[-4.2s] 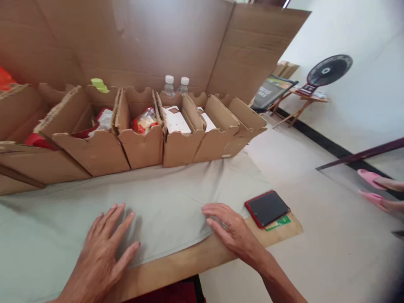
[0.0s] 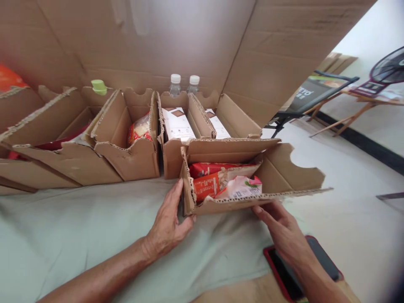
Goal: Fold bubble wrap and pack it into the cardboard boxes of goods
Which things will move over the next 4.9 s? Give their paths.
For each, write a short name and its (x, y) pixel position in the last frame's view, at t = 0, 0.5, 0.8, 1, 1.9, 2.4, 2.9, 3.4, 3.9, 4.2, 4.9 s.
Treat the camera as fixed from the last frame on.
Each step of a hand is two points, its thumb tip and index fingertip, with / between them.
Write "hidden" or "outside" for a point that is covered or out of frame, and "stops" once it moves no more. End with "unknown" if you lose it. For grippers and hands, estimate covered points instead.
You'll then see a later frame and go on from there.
cardboard box of snack packets: (246, 178) (238, 167) stops
bubble wrap sheet: hidden outside outside outside outside (9, 262) (106, 242) (109, 244) (119, 226) (119, 223) (117, 228)
left hand: (190, 214)/(185, 182) (165, 257)/(167, 218) unknown

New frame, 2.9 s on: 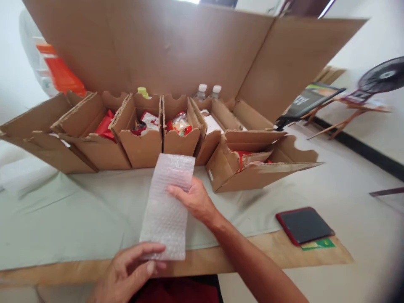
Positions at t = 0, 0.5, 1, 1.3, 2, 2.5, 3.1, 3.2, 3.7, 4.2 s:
cardboard box of snack packets: (259, 162) (259, 162) (259, 162) (259, 162) (259, 162) (259, 162) (259, 162) (259, 162) (259, 162) (258, 178)
bubble wrap sheet: (168, 206) (166, 211) (166, 201) (166, 199) (165, 202) (170, 207) (170, 231) (175, 233) (274, 238) (263, 163)
right hand: (170, 188)/(168, 180) (184, 234)/(170, 224) (177, 219)/(171, 212) (179, 229)/(170, 225) (176, 222)/(170, 218) (179, 218)/(172, 211) (181, 234)/(174, 219) (186, 240)/(177, 217) (283, 238)/(270, 232) (268, 160)/(267, 165)

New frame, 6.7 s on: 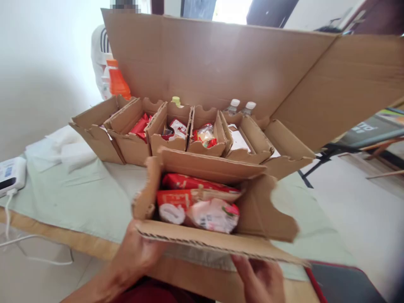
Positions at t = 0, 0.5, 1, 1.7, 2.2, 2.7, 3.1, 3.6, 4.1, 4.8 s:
cardboard box of snack packets: (211, 209) (259, 223) (321, 241) (339, 198) (324, 168) (339, 162) stops
cardboard box holding a white carton: (283, 147) (283, 147) (283, 147) (283, 147) (283, 147) (283, 147) (295, 179) (298, 239) (268, 218) (226, 185)
bubble wrap sheet: (172, 214) (236, 233) (315, 256) (338, 204) hidden hidden hidden hidden hidden hidden

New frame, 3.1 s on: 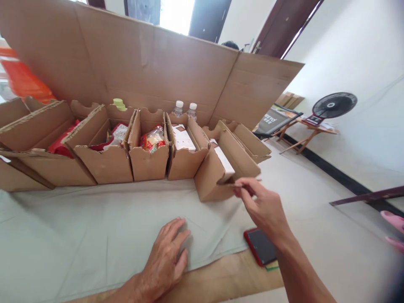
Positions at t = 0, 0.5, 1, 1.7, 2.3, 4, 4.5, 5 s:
cardboard box of snack packets: (249, 143) (249, 143) (249, 143) (249, 143) (236, 147) hidden hidden hidden
cardboard box holding a white carton: (224, 167) (231, 218) (209, 206) (177, 184) (173, 185) (179, 171) stops
bubble wrap sheet: outside outside outside outside outside outside outside (18, 228)
left hand: (178, 251)/(191, 237) (177, 262)/(186, 249) (169, 248)/(171, 228) (145, 210)/(141, 198) (148, 211)/(143, 209) (109, 227)/(117, 206) outside (21, 274)/(30, 272)
right hand: (238, 186)/(233, 186) (305, 214)/(298, 202) unknown

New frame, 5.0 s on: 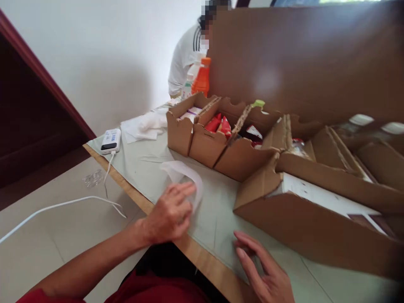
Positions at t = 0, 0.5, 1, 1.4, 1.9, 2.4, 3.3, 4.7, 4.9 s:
bubble wrap sheet: (186, 181) (229, 237) (241, 260) outside (257, 264) (253, 245) (246, 242) (220, 237) (219, 211)
left hand: (187, 212)/(190, 214) outside/(224, 297) (214, 245)/(230, 228) (219, 244)/(244, 219) (203, 217)/(196, 223) (192, 188)/(193, 178) (200, 232)/(209, 223) (201, 245)/(210, 221) (199, 237)/(208, 220)
right hand: (241, 251)/(236, 239) (241, 255)/(243, 225) (260, 260)/(242, 239) (258, 287)/(236, 280) outside (331, 288)/(330, 283) (318, 287)/(309, 277) outside/(214, 280) (240, 243)/(221, 225)

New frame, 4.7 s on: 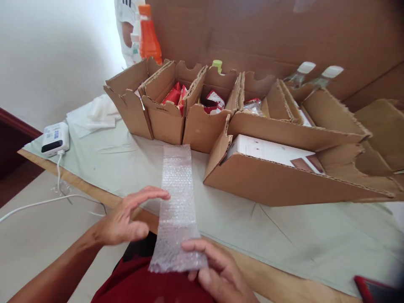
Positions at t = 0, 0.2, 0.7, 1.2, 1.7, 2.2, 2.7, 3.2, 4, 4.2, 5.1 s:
bubble wrap sheet: (177, 210) (175, 186) (176, 184) (175, 182) (175, 181) (175, 180) (177, 181) (174, 186) (170, 191) (171, 195) (187, 213)
left hand: (158, 224)/(171, 198) (165, 215)/(173, 196) (165, 198)/(169, 178) (165, 216)/(173, 203) (164, 203)/(169, 188) (166, 197)/(171, 187) (167, 195)/(170, 184) (163, 201)/(169, 189) (155, 199)/(152, 178) (149, 202)/(143, 182) (177, 207)/(180, 198)
right hand: (199, 269)/(183, 247) (199, 210)/(186, 197) (190, 223)/(180, 210) (188, 213)/(177, 209) (184, 203)/(178, 201) (188, 210)/(180, 205) (190, 203)/(184, 195) (185, 202)/(180, 197) (184, 199)/(179, 195) (185, 198)/(180, 195) (196, 230)/(197, 210)

